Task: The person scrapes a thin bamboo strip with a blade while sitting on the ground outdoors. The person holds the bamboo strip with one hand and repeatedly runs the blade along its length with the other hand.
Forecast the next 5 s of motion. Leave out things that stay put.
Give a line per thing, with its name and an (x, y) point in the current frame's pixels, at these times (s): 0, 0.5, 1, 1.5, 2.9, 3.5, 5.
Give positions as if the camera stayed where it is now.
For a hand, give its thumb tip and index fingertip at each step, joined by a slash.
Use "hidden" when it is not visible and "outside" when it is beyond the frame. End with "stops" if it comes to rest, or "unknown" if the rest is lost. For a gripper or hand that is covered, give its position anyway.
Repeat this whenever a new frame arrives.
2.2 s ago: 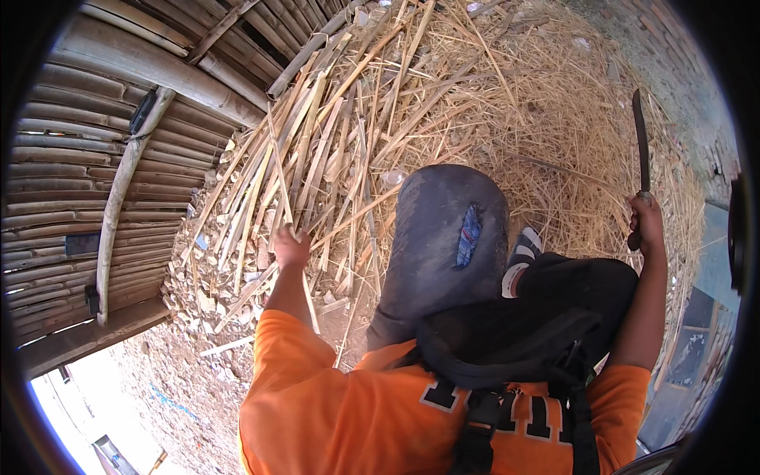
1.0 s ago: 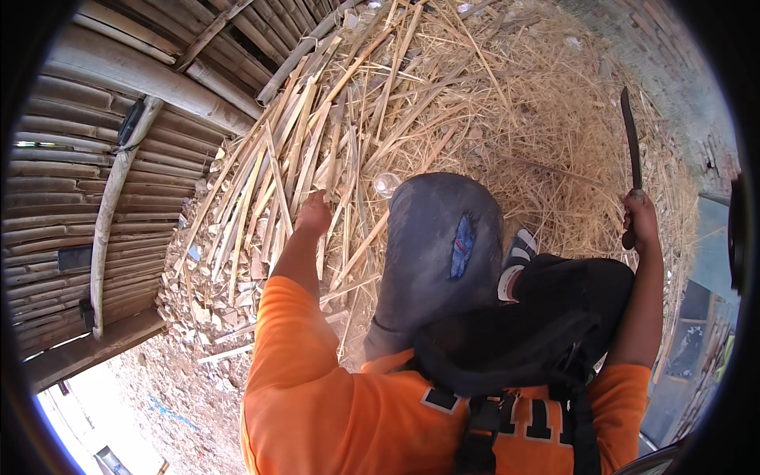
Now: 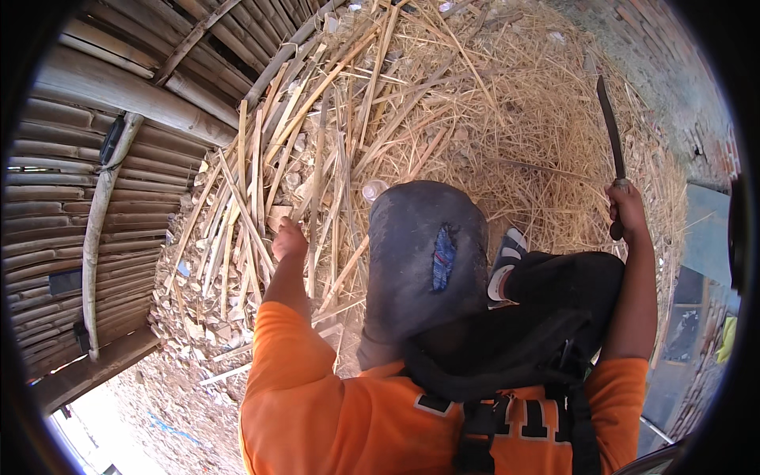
machete with a long dark blade: (616, 152) (614, 146) (606, 133) (593, 131) (579, 120) (587, 107) (489, 198)
long thin bamboo strip: (317, 184) (268, 165) (198, 217) (396, 110) (474, 153) (477, 164) (476, 179)
left hand: (299, 224)/(289, 225) (222, 215)/(207, 227) (159, 345)/(154, 359) (284, 320)/(271, 327) (352, 321)/(338, 323) (351, 320)/(332, 325) (341, 325)/(323, 327)
right hand: (608, 188)/(613, 192) (606, 185)/(609, 187) (600, 179)/(602, 174) (603, 192)/(607, 183) (594, 172)/(595, 158) (599, 176)/(599, 165) (557, 203)/(553, 186)

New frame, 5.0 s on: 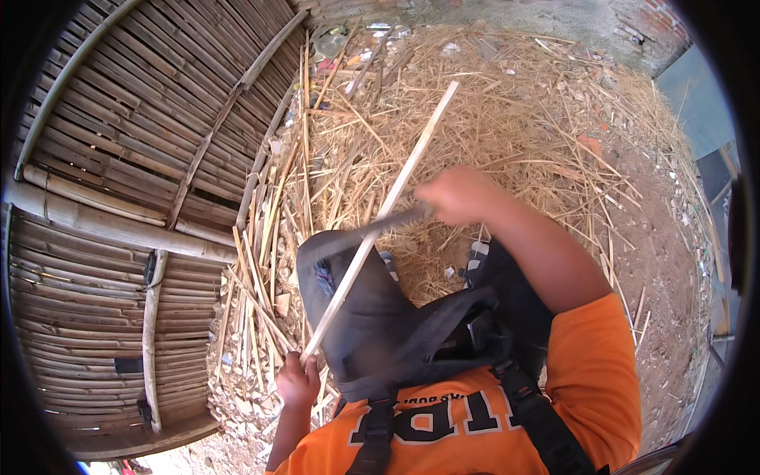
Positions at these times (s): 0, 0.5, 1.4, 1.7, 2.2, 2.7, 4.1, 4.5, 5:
machete with a long dark blade: (370, 228) (366, 224) (402, 113) (368, 238) (369, 226) (375, 191) (379, 158) (378, 178) (405, 123)
long thin bamboo strip: (380, 218) (374, 212) (365, 205) (375, 209) (379, 212) (384, 210) (358, 209) (357, 215) (367, 217)
left hand: (312, 357)/(301, 362) (315, 357)/(305, 358) (314, 351)/(315, 358) (318, 353)/(314, 361) (323, 352)/(313, 360) (317, 354)/(310, 357) (323, 354)/(320, 362) (322, 349)/(324, 356) (315, 349)/(312, 355)
right hand: (439, 200)/(429, 189) (441, 202)/(433, 186) (452, 158)/(454, 147) (438, 208)/(436, 200) (443, 210)/(442, 205) (445, 197)/(443, 188) (444, 185)/(439, 174) (448, 184)/(439, 177) (458, 155)/(459, 148)

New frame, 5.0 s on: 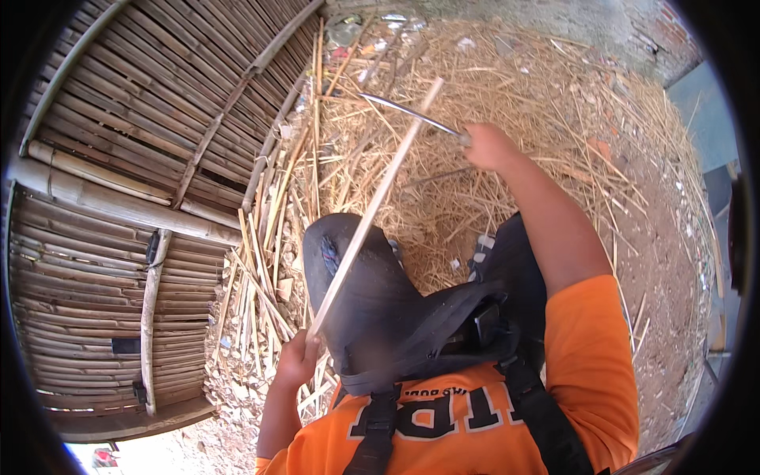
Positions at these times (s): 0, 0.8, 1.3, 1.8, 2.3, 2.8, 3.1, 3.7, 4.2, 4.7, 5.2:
machete with a long dark blade: (416, 114) (370, 209) (384, 191) (400, 152) (400, 119) (371, 226) (398, 110) (376, 154) (372, 182) (375, 166) (408, 101)
long thin bamboo strip: (374, 205) (383, 199) (383, 196) (377, 190) (374, 192) (388, 189) (385, 190) (373, 182) (379, 187) (376, 182) (384, 188)
right hand: (467, 147)/(468, 141) (443, 201)/(443, 189) (435, 195)/(431, 181) (450, 193)/(445, 185) (451, 157)/(449, 152) (438, 190)/(431, 188) (455, 143)/(458, 138) (452, 158)/(449, 152) (445, 167)/(444, 161) (448, 161)/(444, 156) (468, 141)/(467, 135)

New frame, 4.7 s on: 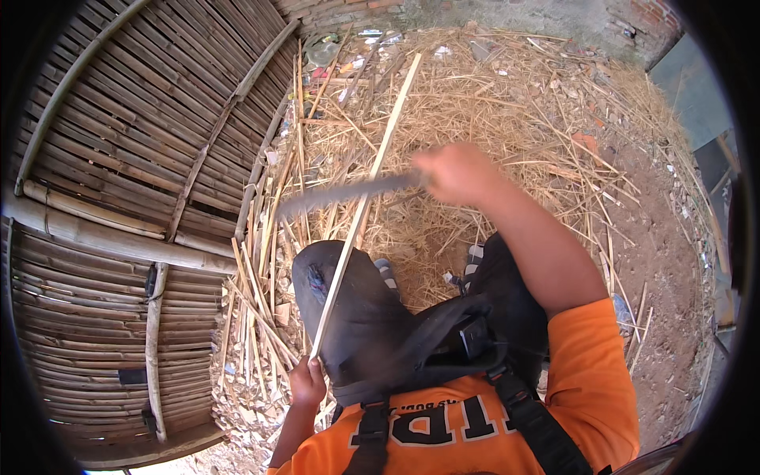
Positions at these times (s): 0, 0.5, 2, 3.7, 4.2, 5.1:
machete with a long dark blade: (356, 190) (384, 121) (415, 84) (368, 186) (360, 214) (358, 160)
long thin bamboo strip: (362, 203) (371, 208) (368, 213) (373, 215) (369, 217) (360, 203)
right hand: (429, 178)/(425, 174) (448, 155)/(447, 149) (455, 137)/(455, 132) (438, 185)/(435, 180) (430, 194)/(425, 190) (431, 184)/(429, 180)

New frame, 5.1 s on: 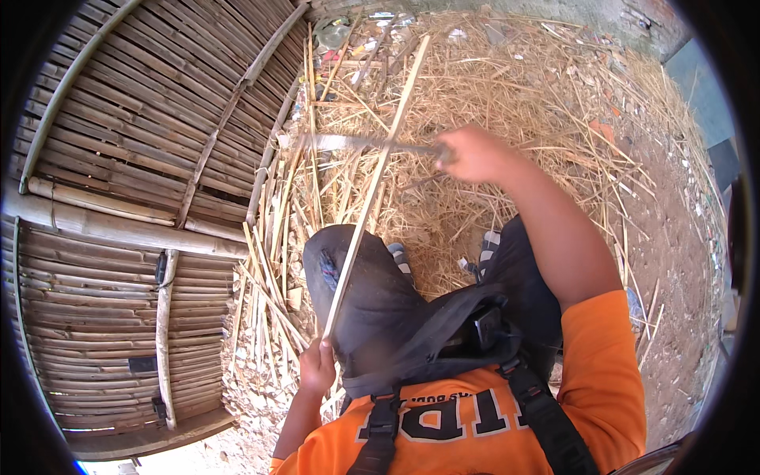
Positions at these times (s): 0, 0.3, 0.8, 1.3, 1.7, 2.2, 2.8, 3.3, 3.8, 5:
machete with a long dark blade: (370, 142) (387, 126) (406, 104) (383, 171) (375, 188) (391, 121) (390, 116) (408, 99) (388, 150) (419, 95)
long thin bamboo strip: (373, 186) (370, 190) (383, 192) (376, 197) (367, 197) (365, 210) (365, 204) (375, 202) (377, 208) (383, 209)
left hand: (325, 340)/(329, 352) (322, 336)/(327, 346) (326, 338)/(325, 345) (324, 347)/(327, 369) (321, 347)/(330, 367) (320, 352)/(326, 373) (317, 350)/(317, 354) (315, 349)/(314, 354) (321, 356)/(326, 362) (323, 353)/(320, 359)
right hand: (446, 167)/(443, 163) (442, 162)/(438, 157) (454, 149)/(453, 141) (442, 172)/(448, 164) (439, 179)/(435, 172) (439, 153)/(441, 148) (449, 149)/(451, 145) (453, 142)/(454, 134) (450, 174)/(451, 166) (465, 134)/(469, 127)

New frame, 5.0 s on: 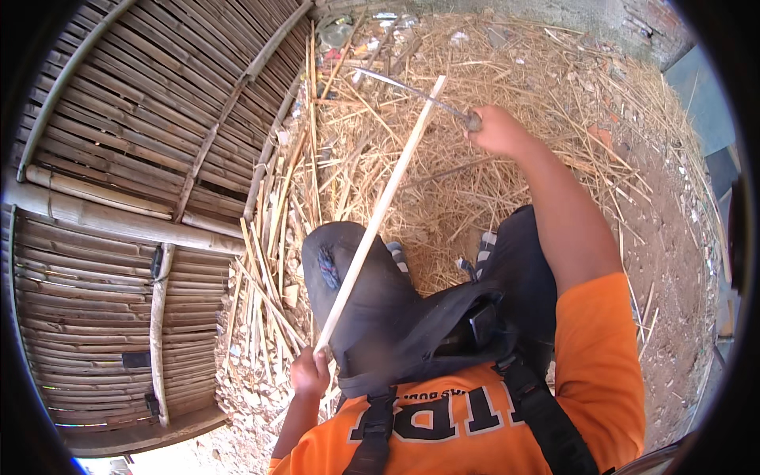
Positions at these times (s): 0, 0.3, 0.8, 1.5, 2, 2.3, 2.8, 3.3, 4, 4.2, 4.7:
machete with a long dark blade: (422, 95) (396, 159) (416, 113) (372, 162) (362, 219) (424, 83) (398, 109) (366, 147) (430, 85) (366, 200) (366, 229)
long thin bamboo strip: (382, 208) (379, 206) (381, 205) (375, 202) (373, 201) (384, 203) (383, 200) (366, 192) (380, 194) (371, 192) (378, 199)
left hand: (320, 351)/(317, 357) (323, 352)/(319, 359) (321, 352)/(317, 360) (325, 351)/(323, 360) (328, 347)/(325, 357) (325, 344)/(321, 353) (321, 341)/(317, 352) (323, 344)/(327, 355) (327, 339)/(328, 348) (327, 344)/(331, 350) (328, 345)/(326, 353)
right hand: (466, 135)/(470, 128) (451, 155)/(449, 146) (468, 147)/(467, 140) (443, 177)/(442, 168) (434, 201)/(429, 196) (459, 137)/(457, 131) (452, 150)/(451, 142) (440, 169)/(435, 160) (472, 136)/(470, 131) (438, 190)/(435, 184) (442, 183)/(434, 181)

